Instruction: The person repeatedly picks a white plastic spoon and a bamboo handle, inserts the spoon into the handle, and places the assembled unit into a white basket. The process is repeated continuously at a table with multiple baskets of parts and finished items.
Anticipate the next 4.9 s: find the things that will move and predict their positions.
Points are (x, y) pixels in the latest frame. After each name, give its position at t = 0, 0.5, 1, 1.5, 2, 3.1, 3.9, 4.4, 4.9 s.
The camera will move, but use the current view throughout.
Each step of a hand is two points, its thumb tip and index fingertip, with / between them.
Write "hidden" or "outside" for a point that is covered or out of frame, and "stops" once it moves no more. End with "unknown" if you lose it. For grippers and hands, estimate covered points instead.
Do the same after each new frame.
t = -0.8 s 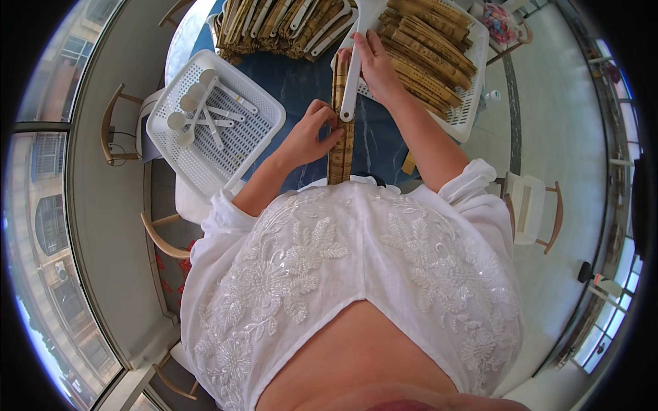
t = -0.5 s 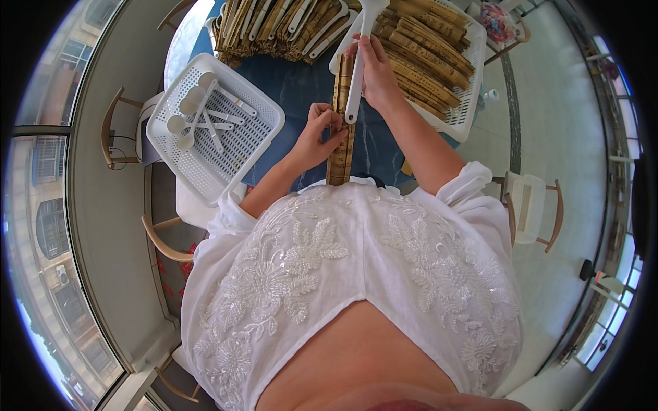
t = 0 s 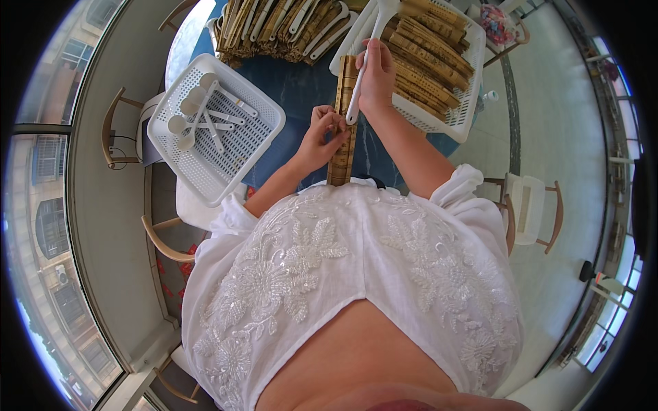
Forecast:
white plastic ladle: (370, 51) (349, 77) (337, 84) (360, 79) (352, 103) (356, 104) (339, 62) (275, 2) outside
tan bamboo-colored sleeve packet: (343, 120) (341, 126) (348, 121) (344, 112) (340, 114) (343, 117) (325, 75) (262, 11) (269, 9)
left hand: (346, 135)/(343, 128) (349, 139)/(343, 131) (350, 138)/(340, 132) (353, 141)/(340, 131) (353, 140)/(338, 132) (356, 145)/(340, 107) (338, 107)/(328, 95) (274, 24)/(262, 26) (276, 24)/(256, 16)
right hand: (375, 41)/(360, 45) (344, 75)/(344, 73) (339, 73)/(356, 63) (357, 61)/(369, 72) (350, 86)/(362, 95) (355, 86)/(367, 68) (375, 86)/(380, 70) (400, 104)/(396, 96) (410, 101)/(405, 95)

